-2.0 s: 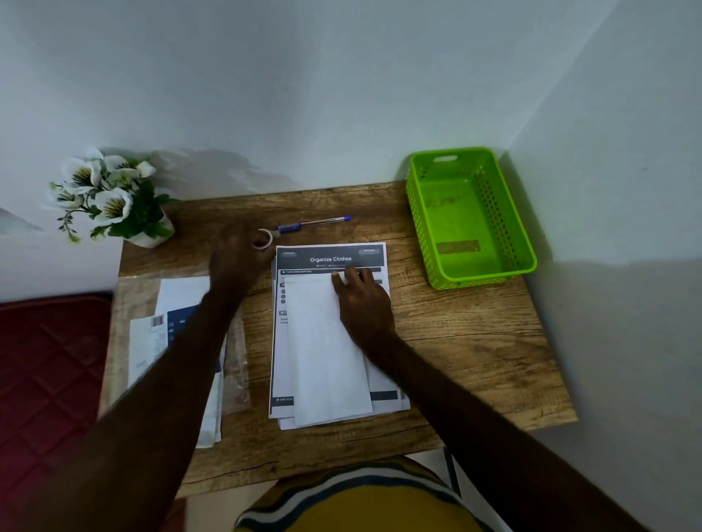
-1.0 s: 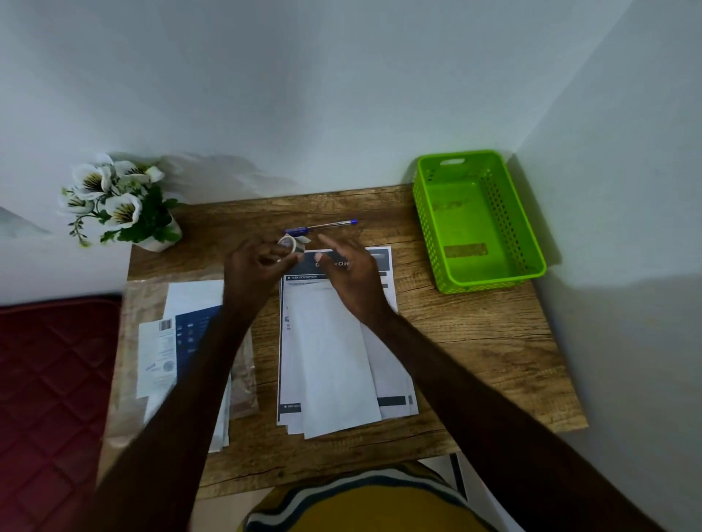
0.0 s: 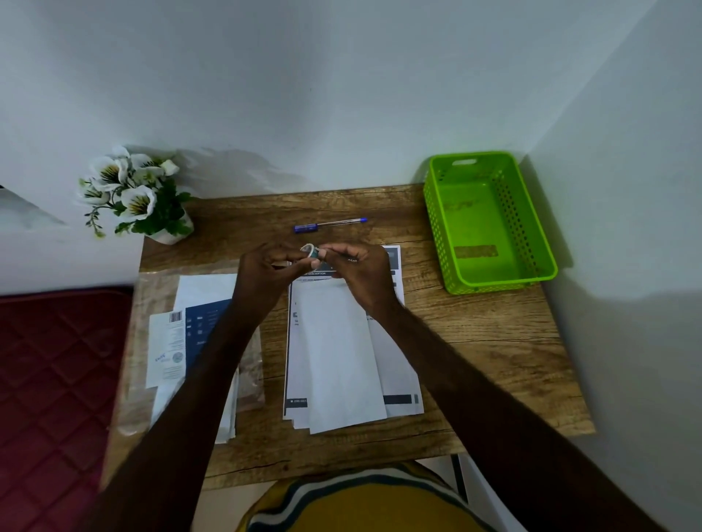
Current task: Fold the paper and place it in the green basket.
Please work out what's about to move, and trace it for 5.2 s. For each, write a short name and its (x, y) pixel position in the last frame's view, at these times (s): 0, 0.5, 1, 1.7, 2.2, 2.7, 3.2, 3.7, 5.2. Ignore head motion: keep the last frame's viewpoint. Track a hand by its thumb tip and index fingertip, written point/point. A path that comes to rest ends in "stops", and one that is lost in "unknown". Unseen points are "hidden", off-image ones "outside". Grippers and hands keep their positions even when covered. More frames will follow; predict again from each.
small roll of stamps: (309, 252) (295, 251) (261, 237) stops
teal postage stamp: hidden (324, 242) (335, 257) (350, 296) (354, 292) (352, 291) (349, 319) (347, 327) (352, 292)
left hand: (313, 263)/(309, 251) (302, 261)/(294, 254) (271, 246)/(255, 239) (344, 300)/(336, 289) (344, 290)/(338, 290) (344, 290)/(339, 293) (344, 313)/(347, 302) (350, 319)/(352, 312) (344, 282)/(340, 278)
right hand: (327, 252)/(325, 244) (330, 246)/(329, 246) (343, 257)/(341, 258) (352, 292)/(349, 291) (370, 288)/(366, 295) (356, 299)/(358, 301) (350, 317)/(360, 313) (347, 324)/(353, 313) (355, 297)/(354, 302)

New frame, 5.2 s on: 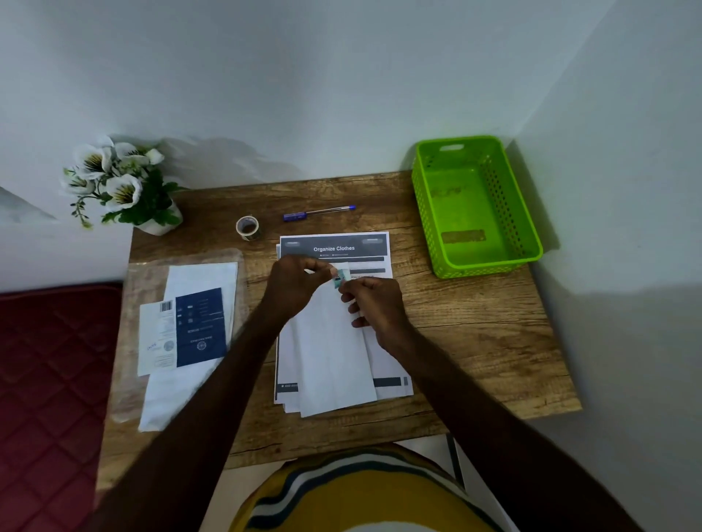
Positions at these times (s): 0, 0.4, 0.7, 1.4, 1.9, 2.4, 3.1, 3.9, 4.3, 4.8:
left hand: (332, 268)/(329, 265) (336, 262)/(335, 260) (336, 264)/(335, 260) (338, 265)/(337, 264) (335, 264)/(332, 262) (331, 265)/(329, 259) (329, 263)/(329, 260) (329, 263)/(328, 259) (302, 266)/(298, 261) (310, 273)/(300, 271)
right hand: (344, 282)/(343, 288) (347, 276)/(344, 284) (349, 276)/(346, 285) (343, 265)/(346, 282) (347, 278)/(355, 285) (329, 298)/(343, 263) (333, 298)/(342, 269) (329, 296)/(345, 265) (328, 302)/(348, 266) (329, 302)/(358, 266)

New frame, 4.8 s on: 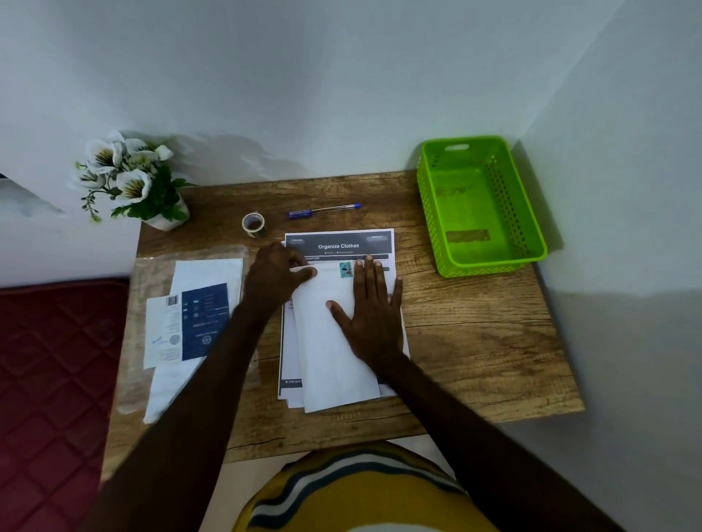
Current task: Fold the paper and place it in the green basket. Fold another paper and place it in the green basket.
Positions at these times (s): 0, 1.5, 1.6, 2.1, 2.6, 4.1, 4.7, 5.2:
teal postage stamp: (346, 269) hidden (359, 273) (347, 253) (344, 246) hidden hidden hidden
white envelope: (333, 338) (333, 330) (326, 331) (327, 321) (327, 315) (467, 203) (472, 217) (472, 217)
printed Organize Clothes sheet: (341, 248) (341, 248) (341, 248) (341, 248) (341, 248) (341, 248) (341, 248) (344, 308)
left hand: (315, 270)/(305, 268) (313, 254)/(317, 258) (310, 253)/(317, 257) (291, 245)/(302, 246) (289, 241)/(302, 243) (279, 249)/(298, 255) (312, 273)/(303, 251) (331, 270)/(318, 224)
right hand: (333, 299)/(362, 264) (344, 263)/(345, 262) (348, 265)/(349, 266) (346, 312)/(340, 314) (349, 346)/(343, 337) (454, 213)/(470, 234) (369, 269)/(369, 250) (355, 253)/(359, 226)

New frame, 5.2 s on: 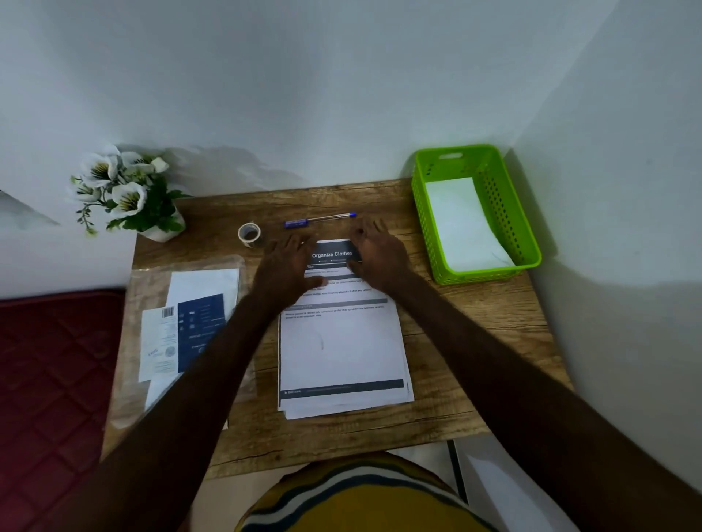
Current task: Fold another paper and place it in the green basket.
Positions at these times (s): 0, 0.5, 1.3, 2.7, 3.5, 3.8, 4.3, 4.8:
printed Organize Clothes sheet: (341, 317) (341, 317) (340, 335) (339, 332) (337, 335) (341, 348) stops
left hand: (327, 280)/(314, 234) (327, 282)/(303, 241) (330, 312)/(319, 283) (326, 308)/(315, 269) (326, 310)/(318, 270) (318, 327)/(321, 308) (324, 341)/(321, 310) (324, 340)/(315, 307)
right hand: (352, 262)/(355, 234) (349, 262)/(357, 232) (346, 305)/(353, 277) (357, 304)/(348, 263) (360, 302)/(349, 273) (359, 310)/(352, 301) (347, 337)/(354, 310) (348, 338)/(363, 299)

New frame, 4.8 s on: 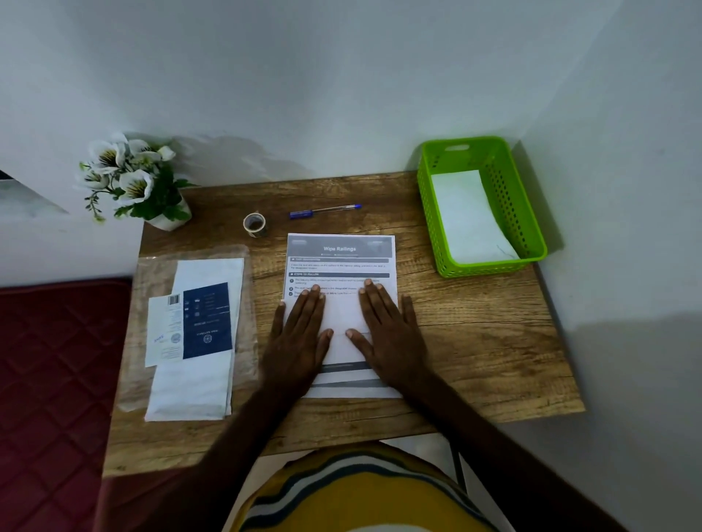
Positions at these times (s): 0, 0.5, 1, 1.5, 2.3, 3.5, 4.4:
printed Organize Clothes sheet: (341, 337) (342, 334) (342, 339) (345, 341) (342, 357) (344, 344) (306, 359)
left hand: (327, 330)/(318, 297) (330, 332)/(317, 297) (338, 334)/(327, 294) (336, 337)/(322, 305) (329, 367)/(327, 334) (322, 356)/(319, 322) (167, 330)/(168, 303)
right hand: (351, 328)/(366, 290) (361, 326)/(377, 284) (349, 332)/(346, 289) (351, 332)/(351, 294) (362, 368)/(361, 334) (373, 350)/(385, 311) (221, 420)/(225, 406)

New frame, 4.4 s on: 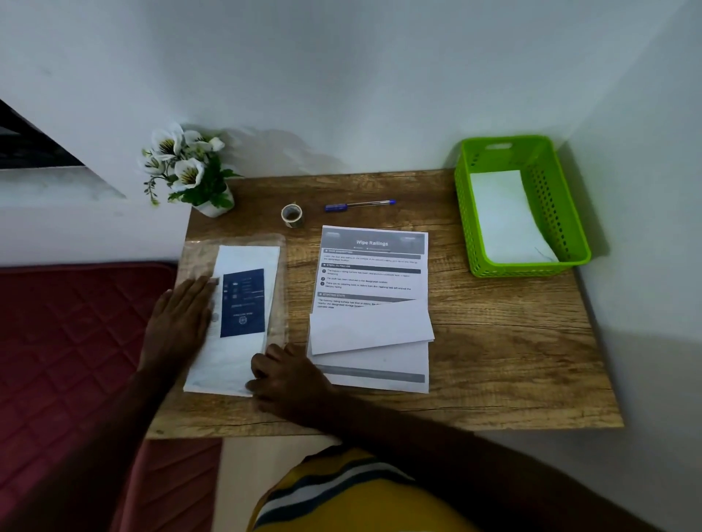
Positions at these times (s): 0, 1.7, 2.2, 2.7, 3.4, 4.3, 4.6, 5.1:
printed Organize Clothes sheet: (370, 327) (370, 327) (370, 327) (370, 327) (370, 327) (383, 324) stops
white envelope: (234, 320) (246, 275) (219, 275) (276, 289) (285, 288) stops
left hand: (207, 309)/(209, 284) (198, 289)/(197, 310) (251, 264)/(264, 282) (233, 255)/(224, 256) (266, 287)/(261, 266) (334, 340)/(312, 294) stops
right hand: (251, 396)/(255, 384) (295, 212)/(294, 206) (275, 247)/(268, 243) (357, 302)/(355, 296) (385, 302)/(378, 295) (401, 324)/(443, 308) (398, 325)/(435, 313) (404, 312)/(426, 308)

